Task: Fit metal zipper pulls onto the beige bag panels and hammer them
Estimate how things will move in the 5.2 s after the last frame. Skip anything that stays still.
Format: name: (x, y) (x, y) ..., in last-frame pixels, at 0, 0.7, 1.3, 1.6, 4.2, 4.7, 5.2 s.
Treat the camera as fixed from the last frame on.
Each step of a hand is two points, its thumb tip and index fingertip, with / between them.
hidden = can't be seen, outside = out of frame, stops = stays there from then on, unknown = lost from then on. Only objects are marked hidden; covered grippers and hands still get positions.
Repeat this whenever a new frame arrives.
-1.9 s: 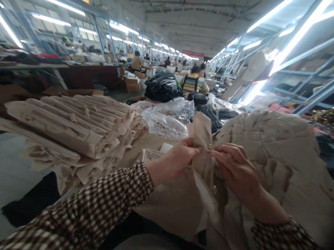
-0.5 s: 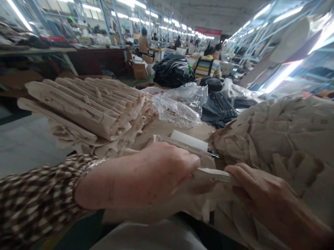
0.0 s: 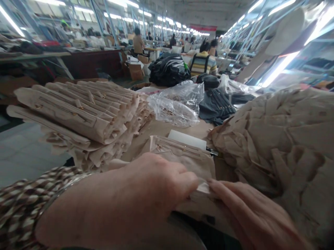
beige zippered bag panel: (198, 205) (187, 197) (174, 180) (175, 177) (162, 154) stops
beige zippered bag panel: hidden hidden hidden hidden (232, 196) (195, 216) (183, 210)
left hand: (173, 194)/(182, 207) (175, 181)/(167, 185) (171, 144)/(168, 147) (180, 156)/(184, 152) (219, 167)/(212, 162) (217, 195)/(203, 189) (178, 177)/(167, 184)
right hand: (232, 210)/(214, 192) (213, 189)/(203, 188) (190, 154)/(194, 158) (189, 154)/(192, 158) unknown

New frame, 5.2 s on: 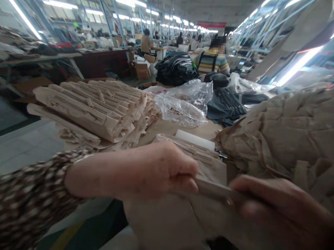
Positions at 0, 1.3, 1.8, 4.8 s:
beige zippered bag panel: (193, 215) (193, 185) stops
beige zippered bag panel: hidden outside (331, 214) (300, 173)

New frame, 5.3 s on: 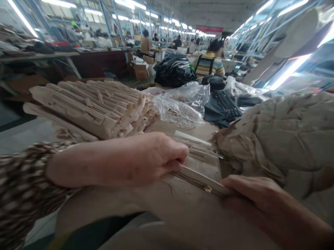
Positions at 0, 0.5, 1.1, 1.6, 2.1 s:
beige zippered bag panel: (177, 205) (176, 188) (182, 180) (192, 181) (192, 181)
beige zippered bag panel: hidden hidden outside outside (320, 249)
left hand: (179, 163)/(171, 169) (175, 151)/(168, 149) (175, 149)/(180, 148) (178, 162)/(184, 157) (180, 163)/(184, 156)
right hand: (221, 192)/(221, 196) (197, 157)/(200, 162) (198, 155)/(199, 158) outside (313, 241)/(298, 234)

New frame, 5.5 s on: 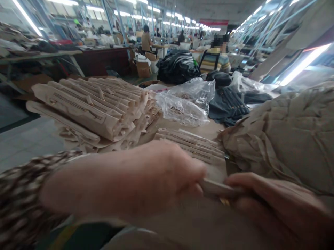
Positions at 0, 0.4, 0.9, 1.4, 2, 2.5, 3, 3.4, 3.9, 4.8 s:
beige zippered bag panel: (198, 215) (181, 184) (193, 184) (203, 177) stops
left hand: (191, 184)/(182, 190) (184, 149)/(177, 150) (183, 162)/(191, 159) (181, 157)/(191, 157) (180, 158)/(191, 157) (179, 158)/(191, 157) (180, 158)/(191, 157) (181, 158)/(191, 157) (181, 159)/(191, 157) (203, 174)/(213, 171)

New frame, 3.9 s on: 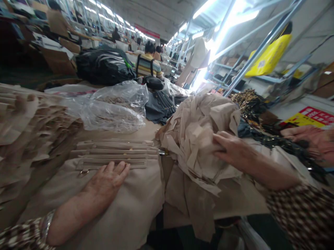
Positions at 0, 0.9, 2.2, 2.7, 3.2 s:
beige zippered bag panel: hidden (182, 192) (203, 196) (162, 156) (108, 214)
left hand: (114, 175)/(128, 167) (132, 185)/(144, 177) (154, 143)/(166, 132) (125, 129)/(130, 134) (62, 168)/(56, 178)
right hand: (218, 151)/(211, 145) (159, 224)/(148, 211) unknown

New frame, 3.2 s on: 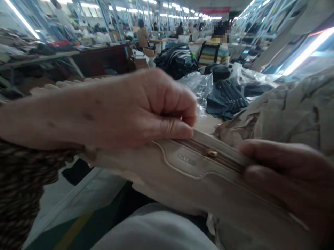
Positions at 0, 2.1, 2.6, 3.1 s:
beige zippered bag panel: (198, 181) (188, 183) stops
beige zippered bag panel: hidden (309, 184) (279, 137) (212, 181)
left hand: (190, 134)/(182, 140) (247, 139)/(254, 134) (218, 118)/(221, 119) (177, 143)/(160, 159)

